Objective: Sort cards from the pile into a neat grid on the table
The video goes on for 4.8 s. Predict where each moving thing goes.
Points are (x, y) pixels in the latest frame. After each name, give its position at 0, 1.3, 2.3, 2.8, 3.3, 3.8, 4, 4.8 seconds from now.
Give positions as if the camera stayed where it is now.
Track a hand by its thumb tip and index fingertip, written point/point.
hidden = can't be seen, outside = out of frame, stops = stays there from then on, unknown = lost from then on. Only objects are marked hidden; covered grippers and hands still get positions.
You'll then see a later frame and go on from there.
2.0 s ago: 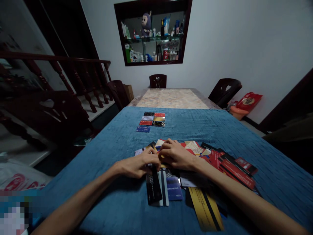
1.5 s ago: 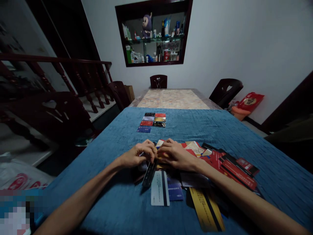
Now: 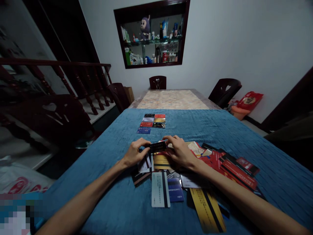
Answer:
black card with white lettering: (157, 147) (157, 146) (158, 141) (155, 135) (150, 119) (148, 110) (148, 111) (148, 113)
left hand: (148, 148)/(152, 146) (148, 146)/(152, 141) (149, 147)/(155, 135) (147, 142)/(153, 131) (144, 127)/(149, 118) (143, 116)/(147, 112) (143, 116)/(146, 113) (144, 116)/(146, 116)
right hand: (167, 149)/(162, 141) (166, 147)/(160, 140) (170, 146)/(163, 138) (166, 141)/(160, 133) (159, 126)/(155, 119) (155, 116)/(153, 110) (154, 115)/(153, 111) (154, 116)/(153, 114)

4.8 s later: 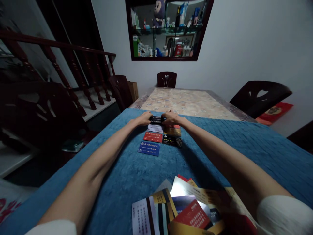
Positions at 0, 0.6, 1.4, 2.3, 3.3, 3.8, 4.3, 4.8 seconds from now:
gold card: (187, 230) (187, 230) (187, 230) (187, 230) (187, 230) (187, 230) outside outside
left hand: (149, 121)/(152, 121) (149, 123)/(152, 124) (149, 122)/(153, 123) (148, 121)/(153, 120) (164, 161)/(171, 162) (187, 216)/(197, 219) outside outside
right hand: (163, 123)/(162, 120) (166, 125)/(163, 123) (165, 125)/(163, 123) (168, 123)/(165, 123) (183, 167)/(180, 169) outside/(202, 228) outside outside

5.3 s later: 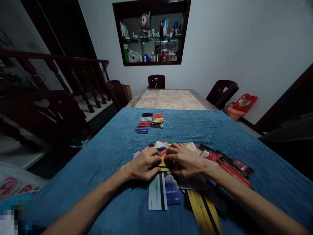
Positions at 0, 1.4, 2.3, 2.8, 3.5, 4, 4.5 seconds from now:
gold card: (164, 164) (161, 149) (161, 147) (161, 146) (163, 142) (163, 135) (160, 124)
left hand: (159, 169)/(161, 166) (153, 154)/(160, 148) (150, 148)/(156, 144) (151, 147)/(156, 141) (154, 147)/(159, 134) (154, 139)/(160, 128) (153, 126)/(157, 120)
right hand: (173, 172)/(166, 165) (174, 150)/(166, 148) (168, 151)/(165, 144) (171, 148)/(165, 143) (172, 146)/(167, 138) (171, 140)/(167, 131) (167, 129)/(164, 122)

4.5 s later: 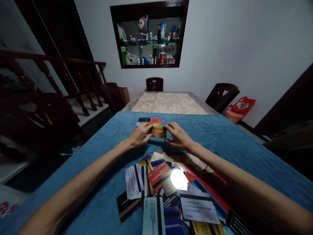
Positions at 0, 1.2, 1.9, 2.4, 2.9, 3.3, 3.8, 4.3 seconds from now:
gold card: (158, 131) (156, 124) (157, 125) stops
left hand: (151, 134)/(155, 127) (149, 126)/(152, 124) stops
right hand: (165, 137)/(162, 130) (161, 127)/(160, 123) (161, 128)/(160, 126) (161, 128)/(160, 126) (161, 128)/(160, 125) (163, 129)/(160, 126) (164, 145)/(162, 147) (165, 219)/(150, 212)

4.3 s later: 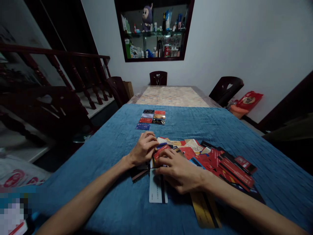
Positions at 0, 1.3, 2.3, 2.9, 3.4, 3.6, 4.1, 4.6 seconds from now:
pale blue card with black stripe: (158, 186) (150, 174) (163, 149) (161, 147) (161, 146) (161, 145) (162, 144) (161, 141)
left hand: (155, 145)/(160, 146) (156, 148)/(161, 150) (155, 147)/(159, 145) (153, 144)/(158, 145) (153, 142)/(157, 143) (153, 142)/(157, 142) (152, 143)/(157, 140) (150, 145)/(157, 131)
right hand: (166, 181)/(155, 176) (163, 169)/(159, 170) (174, 147)/(171, 146) (171, 149)/(167, 143) (170, 148)/(166, 141) (171, 148)/(166, 141) (171, 147)/(167, 140) (168, 144)/(165, 135)

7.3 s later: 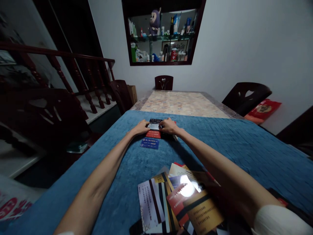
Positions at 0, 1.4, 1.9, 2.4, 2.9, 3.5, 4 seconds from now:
gold card: (202, 212) (202, 212) (202, 212) (202, 212) (202, 212) (205, 210) (204, 193)
left hand: (149, 129)/(150, 129) (148, 124)/(151, 122) (157, 129)/(160, 130) (181, 171)/(184, 174) (204, 233)/(204, 211) (202, 230)/(199, 220) (197, 206)/(198, 208)
right hand: (160, 130)/(159, 129) (171, 130)/(168, 128) (189, 145)/(186, 146) (213, 198)/(202, 187) (213, 222)/(200, 199) (216, 225)/(202, 201) (214, 191)/(207, 190)

